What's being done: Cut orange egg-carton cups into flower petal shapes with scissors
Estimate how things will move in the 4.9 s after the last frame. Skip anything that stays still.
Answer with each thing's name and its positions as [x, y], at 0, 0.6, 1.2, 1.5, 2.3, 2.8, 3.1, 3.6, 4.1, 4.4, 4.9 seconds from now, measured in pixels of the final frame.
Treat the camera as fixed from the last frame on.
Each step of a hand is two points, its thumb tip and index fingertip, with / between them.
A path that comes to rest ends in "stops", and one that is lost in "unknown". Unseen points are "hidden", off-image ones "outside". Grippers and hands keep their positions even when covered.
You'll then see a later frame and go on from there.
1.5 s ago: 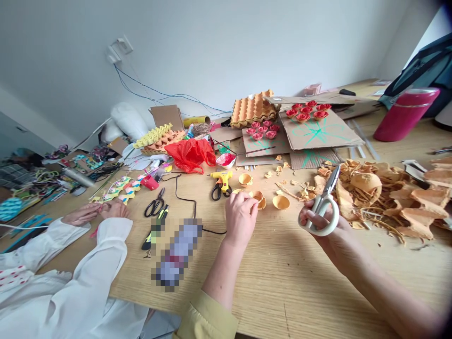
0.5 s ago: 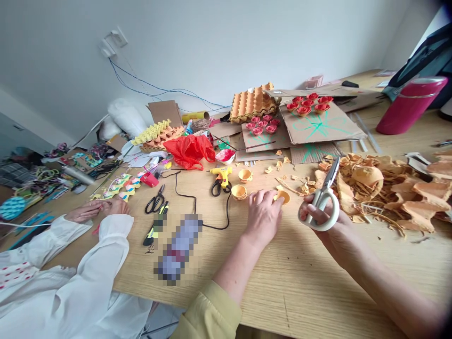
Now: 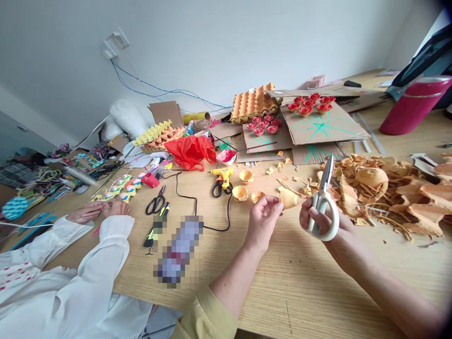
white-handled scissors: [327, 196] [328, 195] [328, 195] [320, 196] [293, 234] [297, 232] [301, 231] [289, 244] [301, 215] [328, 201] [327, 200]
orange egg-carton cup: [287, 198] [296, 207] [295, 208] [287, 202] [257, 188] [264, 189] [260, 192] [223, 188] [238, 189] [266, 192] [288, 211]
left hand: [283, 203]/[281, 205] [289, 211]/[291, 214] [294, 216]/[295, 217] [286, 211]/[285, 211] [255, 194]/[257, 197] [259, 196]/[265, 199] [264, 197]/[260, 183] [208, 184]/[224, 181] [225, 184]/[239, 182] [265, 197]/[264, 188] [303, 226]/[289, 204]

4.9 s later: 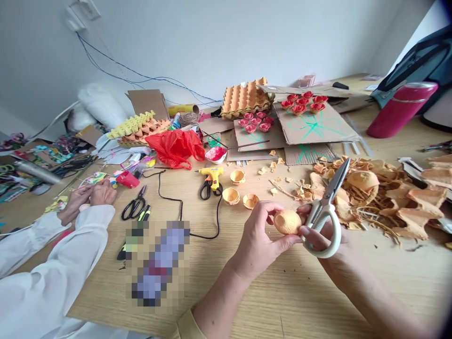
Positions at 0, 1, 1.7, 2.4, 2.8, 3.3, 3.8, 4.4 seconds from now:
white-handled scissors: [326, 208] [310, 227] [288, 249] [291, 247] [292, 247] [290, 247] [287, 255] [287, 256]
orange egg-carton cup: [287, 222] [271, 204] [259, 199] [265, 202] [265, 202] [264, 203] [260, 206] [258, 203]
left hand: [303, 238]/[287, 213] [268, 210]/[265, 210] [253, 204]/[255, 207] [259, 207]/[261, 209] [258, 206]/[260, 209] [264, 207]/[266, 211] [273, 211]/[267, 219] [263, 207]/[263, 210]
right hand: [299, 226]/[301, 211] [300, 232]/[294, 236] [280, 257]/[285, 273] [283, 256]/[289, 271] [283, 256]/[293, 274] [281, 255]/[293, 274] [276, 259]/[290, 276] [275, 260]/[289, 276]

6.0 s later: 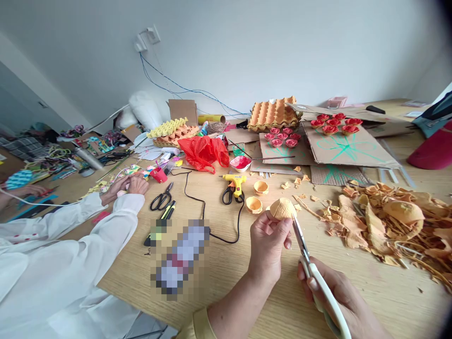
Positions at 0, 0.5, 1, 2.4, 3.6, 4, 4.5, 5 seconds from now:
left hand: [293, 218]/[287, 220] [295, 220]/[290, 222] [299, 221]/[293, 225] [297, 222]/[294, 228] [296, 222]/[295, 225] stops
right hand: [303, 280]/[304, 294] [304, 278]/[302, 290] [308, 277]/[305, 292] [308, 276]/[303, 288] [308, 277]/[312, 299] [308, 278]/[311, 299] [306, 277]/[312, 303] [306, 277]/[314, 304]

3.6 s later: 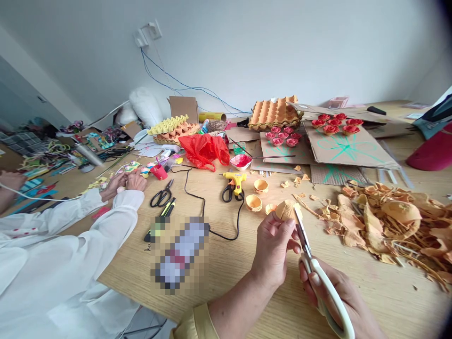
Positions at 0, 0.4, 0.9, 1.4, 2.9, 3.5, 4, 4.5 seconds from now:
left hand: [296, 219]/[294, 223] [298, 220]/[295, 223] [297, 219]/[293, 221] [297, 220]/[293, 221] [299, 221]/[291, 225] [273, 209]/[275, 214] [288, 215]/[286, 219] [288, 217]/[285, 217]

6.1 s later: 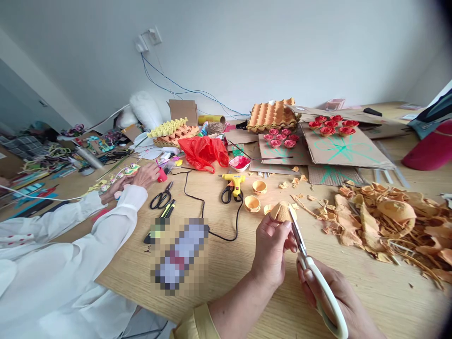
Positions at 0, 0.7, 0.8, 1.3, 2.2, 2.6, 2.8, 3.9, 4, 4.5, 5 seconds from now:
orange egg-carton cup: [282, 213] [281, 214] [281, 215] [275, 204] [281, 208] [280, 209] [281, 210] [284, 213] [284, 213] [284, 214] [279, 207]
left hand: [293, 220]/[289, 221] [299, 222]/[289, 229] [299, 222]/[289, 228] [276, 211]/[275, 216] [285, 216]/[282, 219] [286, 217]/[285, 219] [288, 220]/[287, 219] [294, 223]/[291, 223] [296, 223]/[292, 224] [300, 223]/[290, 222] [285, 213]/[283, 217]
right hand: [300, 271]/[313, 299] [293, 275]/[310, 296] [293, 276]/[309, 295] [294, 274]/[303, 296] [296, 273]/[302, 294] [297, 275]/[299, 292] [297, 274]/[297, 289] [299, 275]/[302, 292] [298, 275]/[305, 293] [298, 272]/[310, 295] [296, 278]/[304, 297]

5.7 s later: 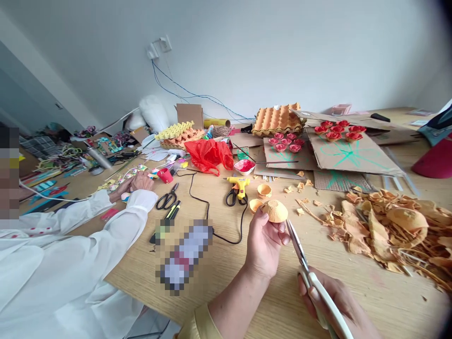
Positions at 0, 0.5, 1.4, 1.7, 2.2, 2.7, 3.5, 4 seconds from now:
white-handled scissors: [311, 277] [309, 279] [314, 276] [316, 274] [318, 274] [319, 273] [318, 271] [318, 278]
orange egg-carton cup: [275, 211] [283, 217] [289, 212] [291, 212] [297, 217] [299, 218] [295, 217] [293, 218]
left hand: [268, 213]/[272, 212] [273, 216]/[275, 216] [294, 220]/[288, 223] [296, 221]/[291, 223] [301, 224]/[299, 224] [303, 226]/[300, 226] [304, 225]/[300, 223] [309, 230]/[300, 230]
right hand: [302, 286]/[310, 310] [301, 289]/[305, 306] [304, 283]/[307, 295] [306, 281]/[305, 292] [307, 280]/[306, 289] [308, 279]/[306, 289] [307, 278]/[319, 298] [305, 281]/[315, 299]

